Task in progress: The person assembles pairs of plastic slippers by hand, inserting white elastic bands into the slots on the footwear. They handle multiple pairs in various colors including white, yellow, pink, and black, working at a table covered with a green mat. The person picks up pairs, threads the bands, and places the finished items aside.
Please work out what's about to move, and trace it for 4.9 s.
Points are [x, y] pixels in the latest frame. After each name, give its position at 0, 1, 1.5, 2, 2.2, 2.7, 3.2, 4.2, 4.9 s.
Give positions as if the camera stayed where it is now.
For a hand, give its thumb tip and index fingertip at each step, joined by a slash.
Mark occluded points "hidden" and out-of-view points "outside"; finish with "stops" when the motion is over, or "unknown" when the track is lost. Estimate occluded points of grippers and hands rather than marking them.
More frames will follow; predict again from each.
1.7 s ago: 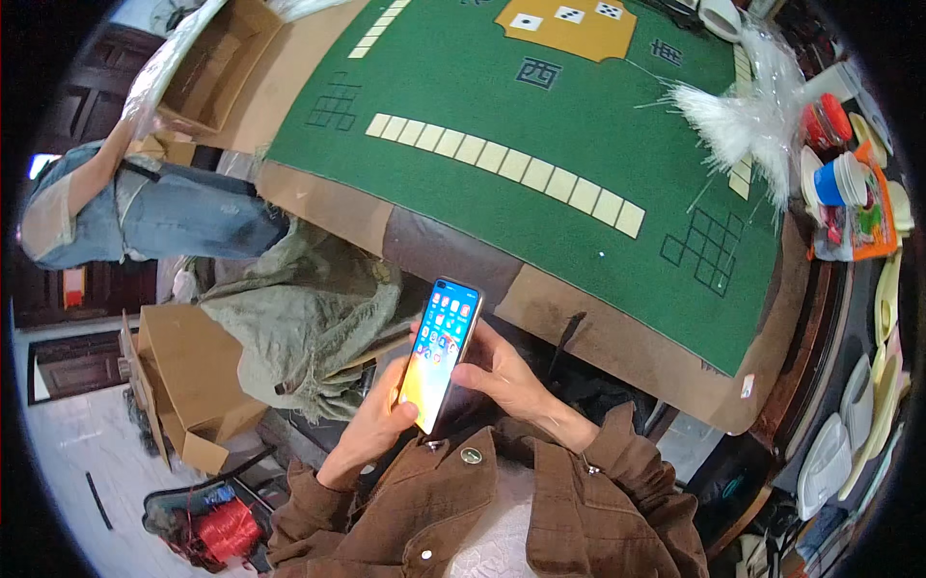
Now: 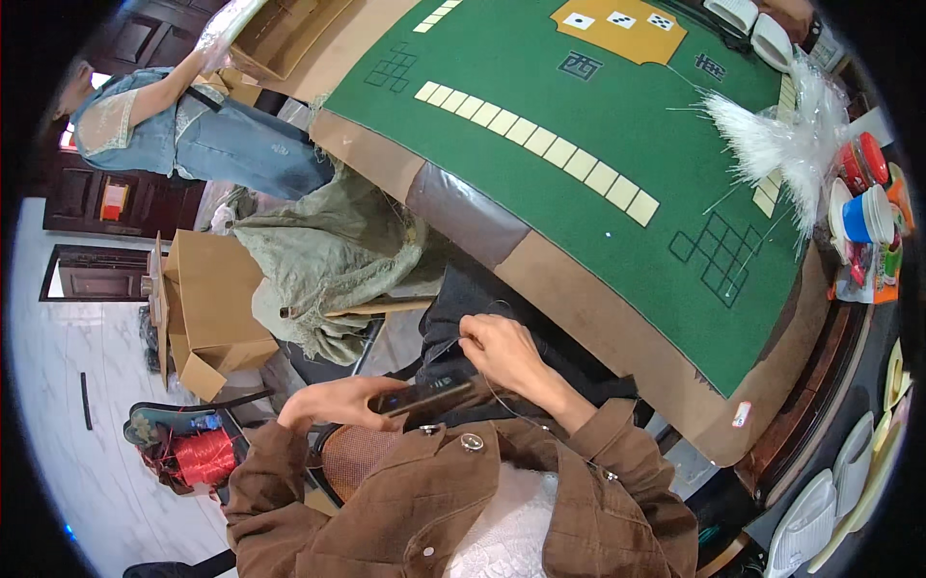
smartphone: [422, 396] [435, 371] [438, 374] hidden hidden hidden hidden hidden hidden
thin white plastic band: [499, 397] [477, 311] [480, 318] [460, 330] [471, 332] hidden hidden hidden [617, 322]
pair of white slippers: [825, 499] [825, 499] [825, 499] [825, 499] [825, 499] [825, 499] [819, 502] [595, 214] [562, 179]
left hand: [395, 429]/[405, 390] [457, 394]/[422, 355] [463, 383]/[424, 355] [454, 397]/[417, 368] [457, 391]/[441, 349] [464, 353]/[481, 329] [474, 340]/[487, 316] [475, 282]/[496, 264] [534, 224]/[553, 187]
right hand: [466, 339]/[472, 337] [452, 367]/[459, 364] [456, 375]/[459, 370] [455, 395]/[453, 387] [451, 390]/[454, 382] [710, 403]/[680, 378] [831, 528]/[834, 527] [633, 246]/[629, 230] [667, 268]/[676, 233]

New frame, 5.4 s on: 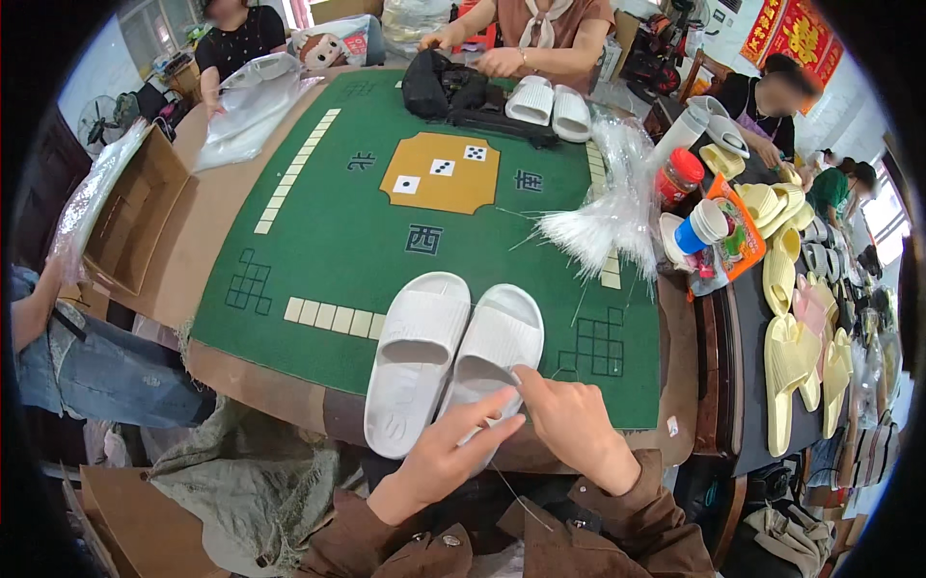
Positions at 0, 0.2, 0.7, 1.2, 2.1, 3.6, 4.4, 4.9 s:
thin white plastic band: [508, 486] [485, 476] [417, 444] [474, 491] hidden hidden hidden hidden
pair of white slippers: [454, 366] [459, 362] [459, 362] [459, 362] [466, 353] [461, 356] [237, 287] [240, 292]
pair of yellow slippers: [790, 370] [790, 370] [790, 370] [790, 370] [790, 370] [792, 366] [493, 370] [487, 374]
left hand: [490, 438]/[515, 416] [493, 442]/[515, 422] [397, 425]/[402, 386] [420, 441]/[385, 387] [431, 381]/[417, 348] [445, 385]/[436, 373] [213, 299]/[197, 269] [453, 396]/[429, 333]
right hand: [530, 395]/[524, 370] [545, 387]/[537, 362] [553, 466]/[543, 460] [554, 454]/[534, 438] [482, 439]/[471, 423] [775, 364]/[783, 352] [499, 376]/[508, 364] [570, 376]/[578, 359]

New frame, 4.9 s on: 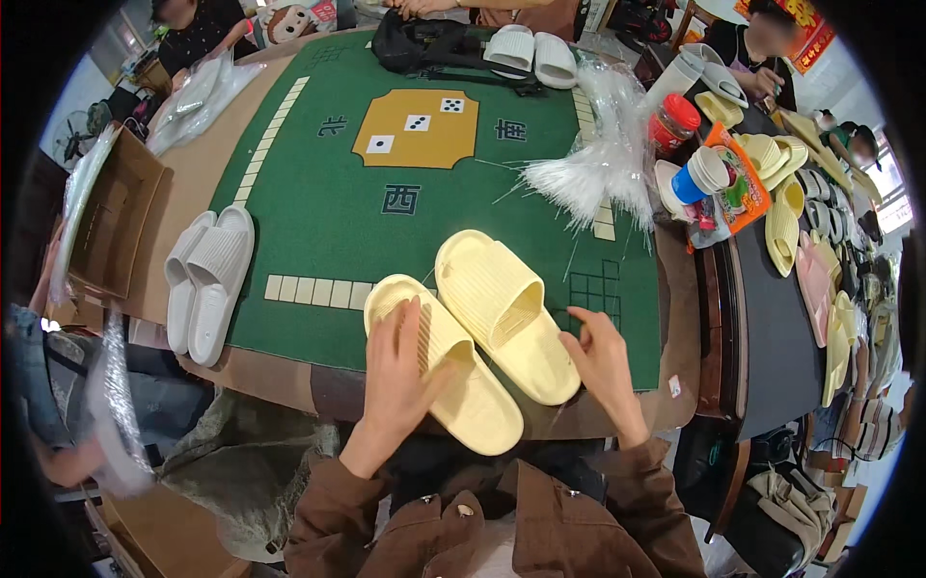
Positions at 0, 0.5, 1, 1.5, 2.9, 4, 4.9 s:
thin white plastic band: hidden [518, 432] [768, 412] [724, 409] hidden hidden hidden
pair of yellow slippers: [475, 340] [441, 341] [447, 339] [456, 315] [438, 315] [453, 300] [408, 319]
pair of yellow slippers: [838, 344] [838, 344] [838, 344] [838, 344] [838, 344] [838, 344] [842, 410]
pair of yellow slippers: [784, 227] [784, 227] [784, 227] [784, 227] [783, 216] [796, 289] [796, 289]
left hand: [441, 364]/[410, 300] [396, 347]/[398, 286] [400, 407]/[401, 374] [442, 390]/[436, 342] [438, 369]/[419, 338] [439, 365]/[422, 338] [409, 352]/[405, 329]
right hand: [564, 336]/[572, 317] [512, 363]/[525, 357] [806, 390]/[427, 529] [655, 352]/[516, 369] [773, 241]/[786, 207] [789, 347]/[814, 336] [867, 425]/[865, 403]

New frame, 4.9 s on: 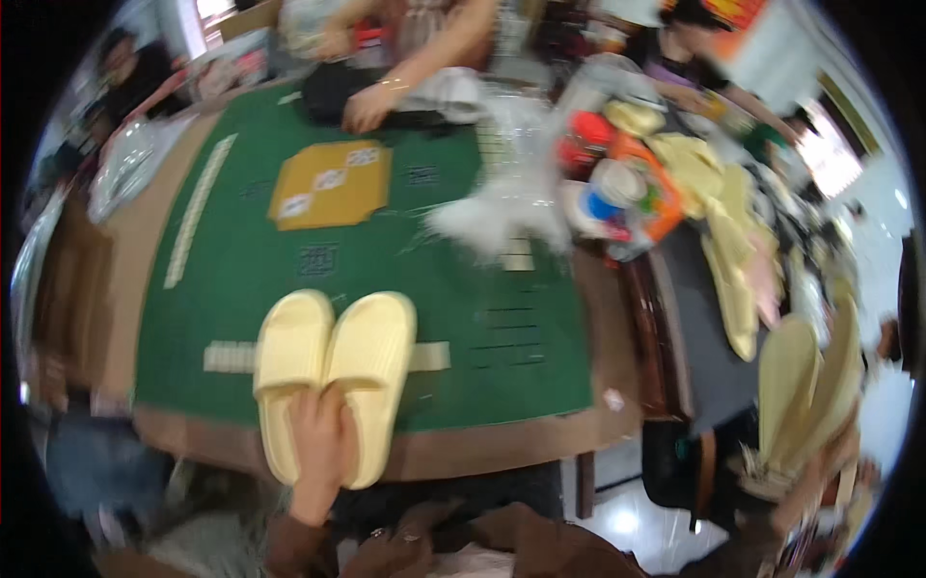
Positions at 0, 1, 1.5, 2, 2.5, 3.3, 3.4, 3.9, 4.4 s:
thin white plastic band: hidden hidden [470, 486] [478, 420] [414, 414] [342, 493] [350, 503] [391, 527] [391, 525]
pair of yellow slippers: [805, 383] [424, 415] [402, 400] [394, 405] [394, 405] [375, 417] [377, 415] [389, 407] [394, 404]
left hand: [343, 411]/[335, 390] [318, 426]/[299, 375] [351, 399]/[347, 349] [407, 452]/[413, 424] [363, 472]/[357, 440] [296, 434]/[246, 393] [313, 438]/[256, 396] [343, 469]/[347, 455] [353, 475]/[358, 460]
right hand: [836, 391]/[829, 370] [451, 467]/[430, 444] [473, 404]/[489, 364] [483, 359]/[500, 365] [488, 392]/[493, 380] [465, 490]/[433, 486] [468, 485]/[435, 481] [462, 487]/[434, 481] [464, 479]/[440, 472]

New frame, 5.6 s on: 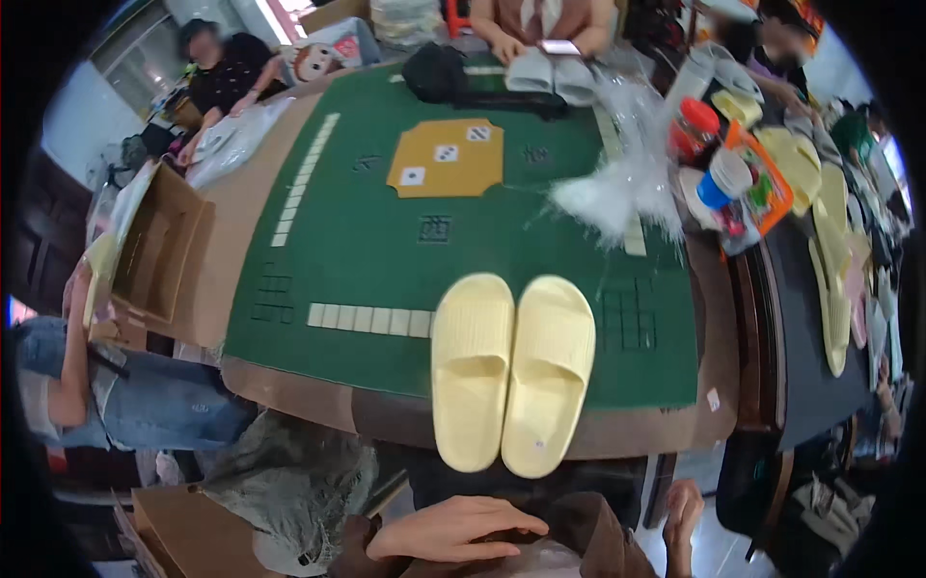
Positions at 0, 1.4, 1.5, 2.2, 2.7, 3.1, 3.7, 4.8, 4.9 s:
pair of yellow slippers: [511, 373] [511, 373] [511, 373] [511, 373] [511, 373] [511, 373] [511, 373] [542, 363] [556, 364]
left hand: [515, 549]/[543, 524] [530, 545]/[561, 515] [529, 534]/[557, 500] [533, 276]/[509, 197] [505, 422]/[530, 415] [456, 451]/[475, 446] [478, 472]/[497, 465] [493, 419]/[494, 380] [515, 411]/[511, 373]
right hand: [681, 486]/[669, 501] [638, 481]/[619, 486] [638, 473]/[619, 478] [640, 458]/[620, 464] [625, 429]/[606, 440] [629, 438]/[609, 449] [634, 486]/[615, 489] [786, 449]/[776, 428] [822, 417]/[819, 405]

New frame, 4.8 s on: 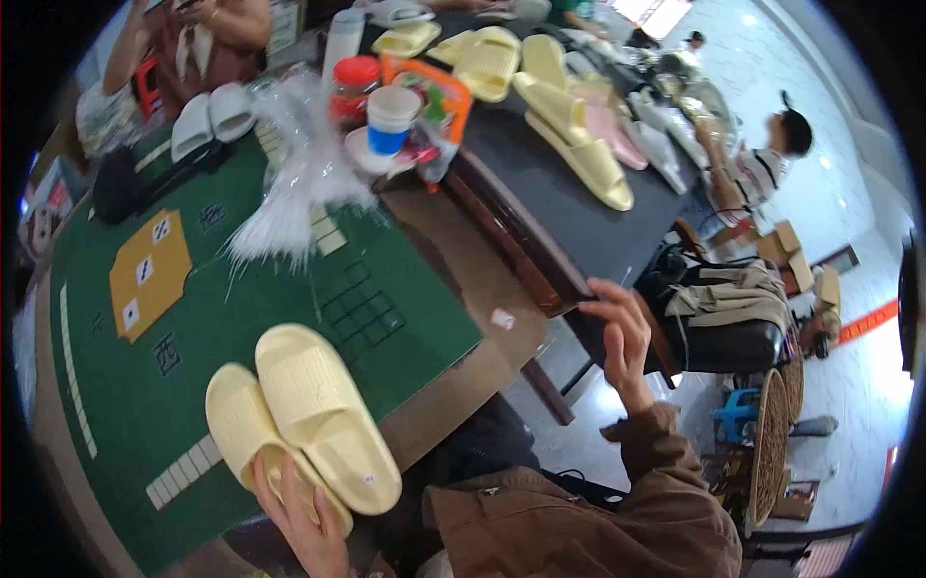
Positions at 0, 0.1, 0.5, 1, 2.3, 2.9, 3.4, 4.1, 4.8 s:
thin white plastic band: hidden hidden hidden hidden hidden hidden [404, 426] [312, 459] [403, 523]
pair of yellow slippers: [301, 426] [310, 421] [290, 418] [177, 507] hidden hidden hidden hidden hidden
pair of yellow slippers: [574, 140] [574, 140] [568, 137] [546, 252] [336, 358] [313, 437] [299, 432] stops
left hand: [316, 493]/[287, 462] [325, 474]/[293, 447] [336, 463]/[305, 435] [190, 511]/[173, 498] [369, 500]/[371, 448] [285, 491]/[261, 445] [319, 484]/[304, 460] [237, 512]/[219, 468] [316, 527]/[315, 519]
right hand: [611, 322]/[587, 308] [635, 262]/[624, 253] [585, 158]/[601, 143] [599, 267]/[627, 271] [413, 228]/[398, 170] [370, 358]/[328, 329] [365, 367]/[360, 345] [393, 412]/[378, 405] [436, 430]/[416, 424]

